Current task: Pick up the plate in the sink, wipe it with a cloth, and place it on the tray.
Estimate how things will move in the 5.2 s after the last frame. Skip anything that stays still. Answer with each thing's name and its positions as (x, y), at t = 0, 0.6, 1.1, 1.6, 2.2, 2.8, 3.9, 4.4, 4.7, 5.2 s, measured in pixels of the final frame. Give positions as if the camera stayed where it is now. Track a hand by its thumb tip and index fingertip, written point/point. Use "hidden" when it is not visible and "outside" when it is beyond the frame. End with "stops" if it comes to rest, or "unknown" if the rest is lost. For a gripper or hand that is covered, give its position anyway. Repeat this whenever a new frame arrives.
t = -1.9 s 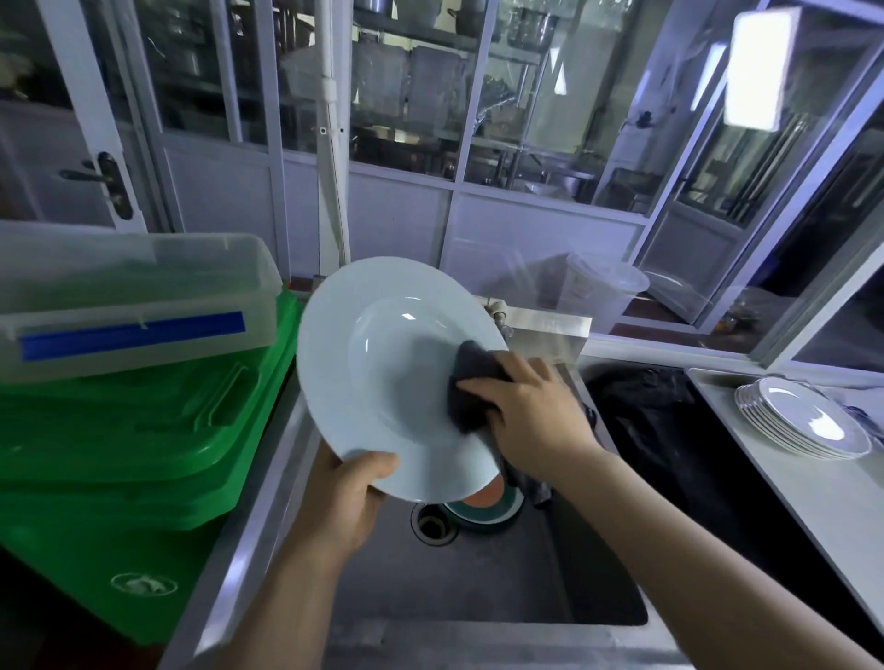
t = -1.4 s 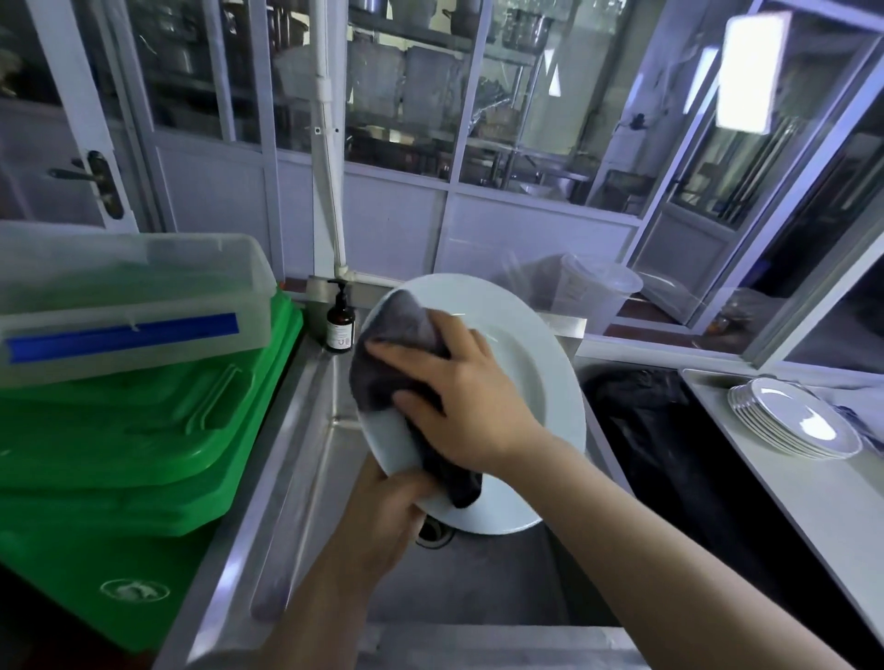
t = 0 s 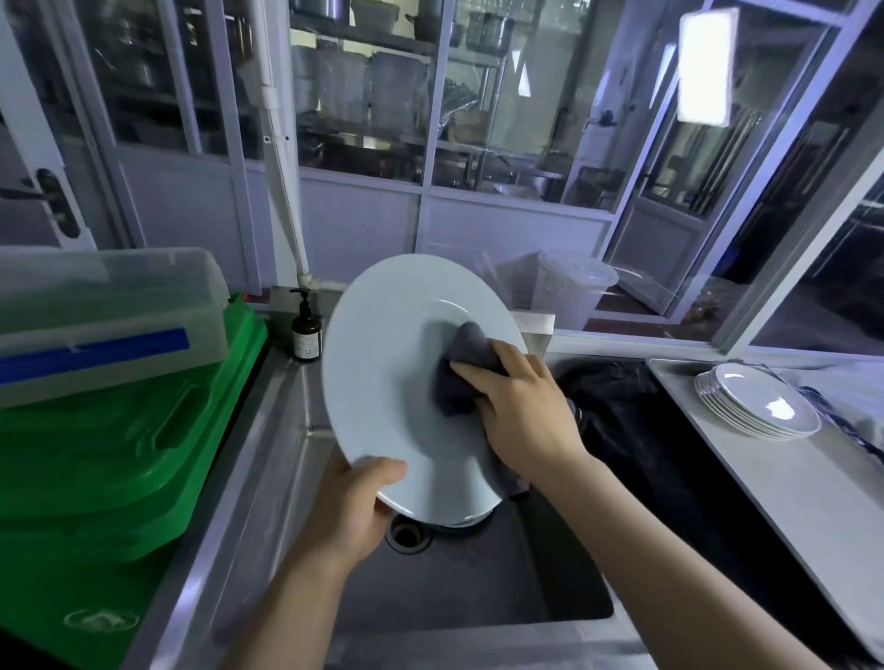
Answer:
pale blue wide-rimmed plate: (425, 390) (489, 346) (569, 400) (599, 435) (557, 444) (402, 421) (330, 404) (341, 409) (318, 414) (305, 419)
dark gray cloth: (467, 373) (500, 396) (596, 473) (682, 539) (707, 454) (494, 487) (423, 357) (413, 320) (392, 392) (446, 394)
left hand: (403, 472)/(415, 415) (479, 436)/(524, 338) (569, 489)/(566, 359) (496, 442)/(527, 416) (572, 521)/(532, 447) (441, 489)/(399, 427) (336, 473)/(316, 405) (333, 494)/(316, 417) (317, 495)/(309, 420) (292, 512)/(276, 425)
right hand: (482, 395)/(452, 358) (471, 339)/(463, 342) (605, 407)/(571, 373) (687, 434)/(659, 411) (693, 422)/(692, 388) (545, 527)/(463, 486) (452, 394)/(388, 341) (439, 345)/(374, 310) (436, 420)/(357, 388) (465, 414)/(415, 350)

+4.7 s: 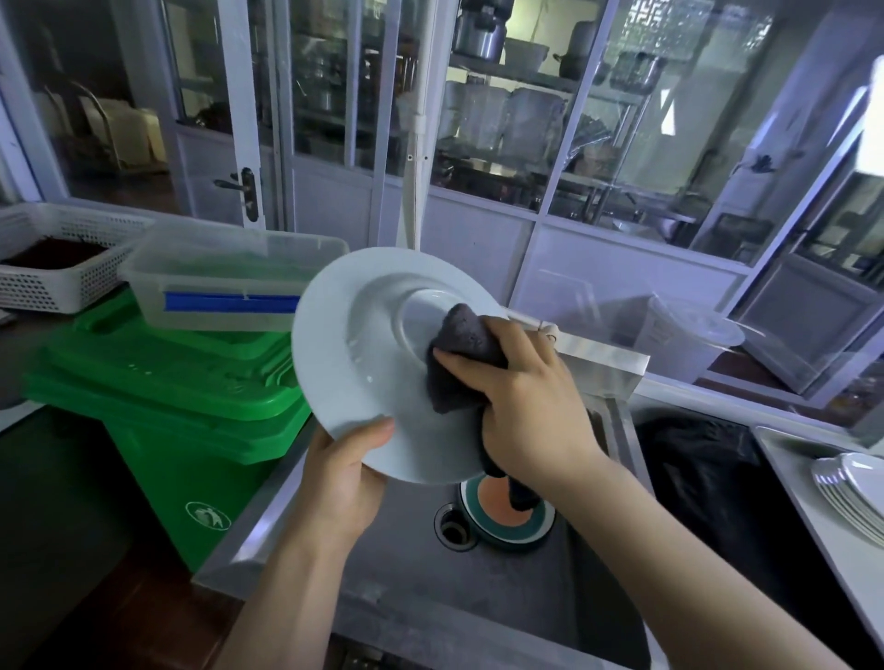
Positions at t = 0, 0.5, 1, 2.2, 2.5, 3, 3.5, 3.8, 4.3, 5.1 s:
pale blue wide-rimmed plate: (407, 365) (397, 367) (435, 400) (439, 437) (445, 433) (424, 446) (414, 433) (419, 436) (430, 436) (456, 375)
dark gray cloth: (467, 359) (512, 378) (511, 358) (400, 372) (486, 321) (410, 352) (424, 369) (413, 405) (453, 395) (591, 475)
left hand: (394, 424)/(400, 368) (374, 431)/(375, 367) (377, 453)/(390, 401) (402, 469)/(416, 410) (412, 480)/(422, 424) (393, 485)/(403, 432) (389, 471)/(402, 414) (391, 462)/(399, 402) (404, 463)/(415, 416) (390, 415)/(395, 368)
right hand: (498, 387)/(441, 352) (525, 399)/(494, 335) (550, 384)/(491, 336) (429, 392)/(386, 386) (502, 340)/(465, 308) (425, 370)/(381, 344) (440, 392)/(396, 361) (434, 431)/(396, 422) (468, 424)/(438, 390) (585, 431)/(576, 413)

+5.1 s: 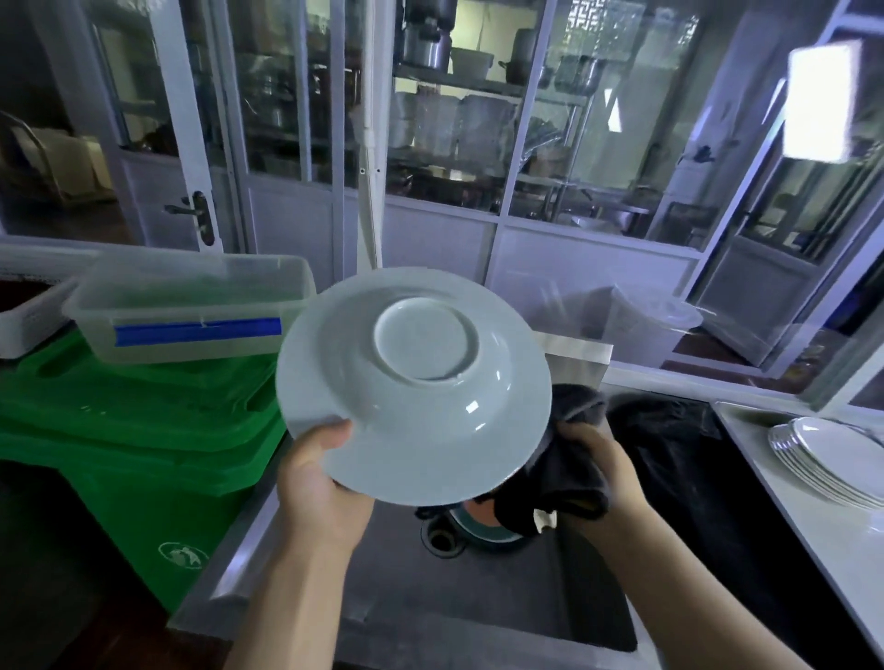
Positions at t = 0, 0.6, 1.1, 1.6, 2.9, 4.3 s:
pale blue wide-rimmed plate: (414, 384) (483, 343) (481, 320) (433, 228) (491, 279) (512, 293)
dark gray cloth: (555, 467) (620, 447) (654, 329) (476, 308) (510, 395) (561, 447)
left hand: (352, 430)/(353, 383) (354, 337)/(412, 341) (387, 335)/(416, 286) (446, 287)/(427, 236) (464, 369)/(474, 332) (450, 332)/(460, 305)
right hand: (547, 424)/(536, 408) (584, 329)/(563, 329) (644, 298)/(652, 289) (491, 356)/(450, 285) (529, 328)/(506, 322) (572, 356)/(559, 344)

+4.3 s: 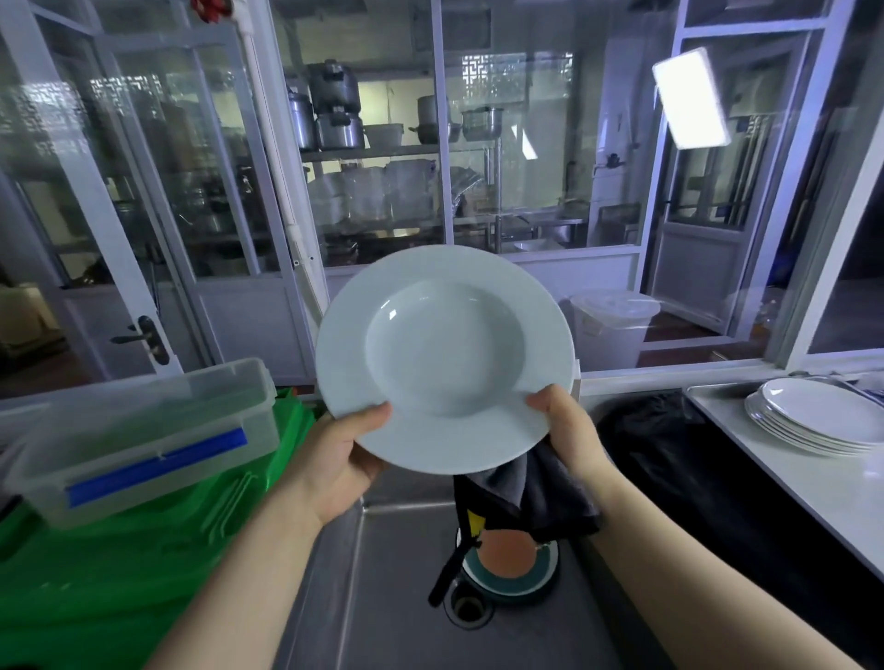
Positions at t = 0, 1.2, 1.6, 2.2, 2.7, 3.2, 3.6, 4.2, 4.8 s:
pale blue wide-rimmed plate: (445, 359) (447, 406) (452, 444) (485, 467) (477, 494) (507, 541) (524, 546) (635, 547) outside
dark gray cloth: (532, 497) (594, 548) (601, 504) (435, 478) (509, 518) (658, 596) outside outside outside
left hand: (394, 414)/(399, 383) (446, 498)/(445, 435) (462, 521)/(465, 467) (502, 561)/(499, 493) (498, 574)/(505, 530) (530, 613)/(521, 553) (531, 603)/(533, 549) (615, 566)/(626, 529) (853, 527)/(839, 506)
right hand: (519, 403)/(503, 394) (545, 466)/(543, 455) (598, 472)/(608, 458) (458, 511)/(434, 467) (551, 556)/(504, 524) (709, 640)/(657, 594) (689, 663)/(674, 625) (744, 585)/(724, 553) outside

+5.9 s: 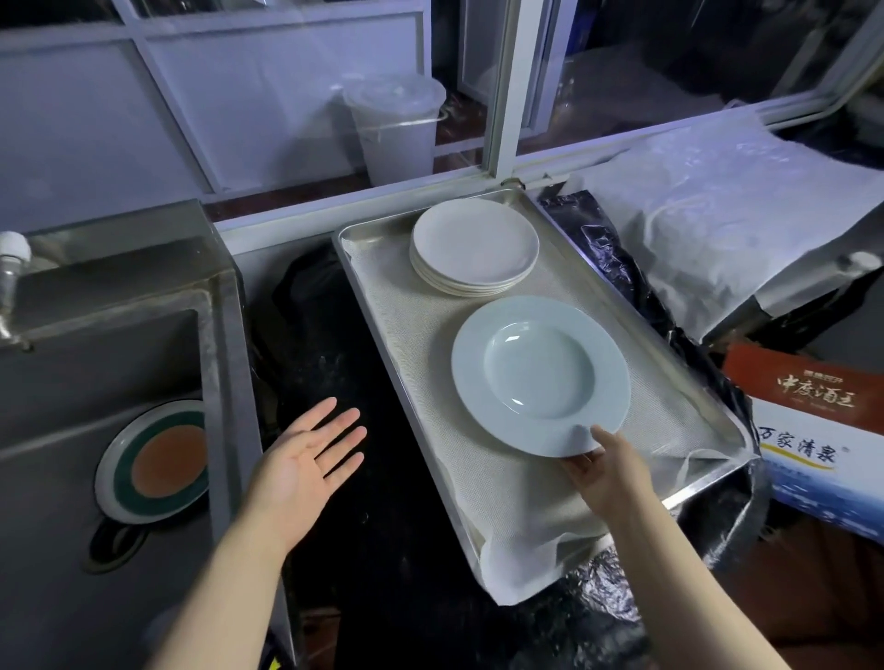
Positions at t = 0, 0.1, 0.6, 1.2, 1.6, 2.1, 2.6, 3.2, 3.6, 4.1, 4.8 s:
pale blue wide-rimmed plate: (540, 374) (539, 374) (543, 354) stops
teal and orange plate: (160, 461) (160, 461) (160, 461) (160, 461) (160, 461) (160, 461) (169, 457) (164, 458) (97, 494) outside outside
left hand: (322, 431)/(337, 399) (323, 433)/(337, 400) (272, 451)/(290, 417) outside outside outside outside outside outside outside outside
right hand: (585, 431)/(581, 419) (585, 429)/(577, 426) (506, 475)/(487, 469) (197, 547)/(176, 544) (116, 536)/(114, 534) (163, 528)/(177, 534) (195, 491)/(210, 503) (192, 492)/(205, 490) (155, 504)/(155, 503) outside outside

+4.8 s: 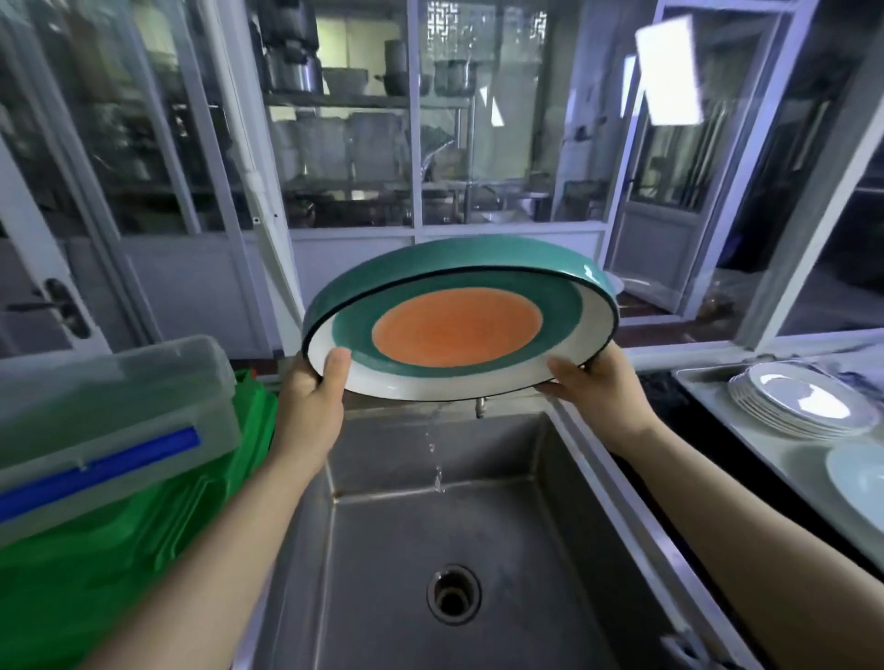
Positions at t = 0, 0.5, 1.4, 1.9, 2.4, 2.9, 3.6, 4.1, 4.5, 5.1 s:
dark gray cloth: (693, 652) (693, 652) (693, 652) (693, 652) (693, 652) (693, 652) outside (657, 467) (616, 484) (553, 518)
teal and orange plate: (459, 322) (482, 299) (455, 344) (467, 381) (605, 431) (603, 490) (531, 546) (496, 496) (476, 473) (445, 473)
left hand: (338, 347)/(353, 353) (344, 315)/(354, 319) (325, 366)/(339, 359) (364, 395)/(376, 405) (547, 457)/(550, 438) (563, 568)/(583, 541) outside/(516, 632) (465, 631)/(481, 607) (432, 632)/(455, 612) (392, 614)/(410, 604)
right hand: (550, 361)/(546, 328) (572, 329)/(563, 298) (556, 377)/(552, 340) (578, 420)/(568, 393) (720, 494)/(714, 472) (787, 536)/(747, 521) outside/(681, 608) (687, 485)/(675, 405) (651, 531)/(597, 530) (583, 577)/(539, 577)

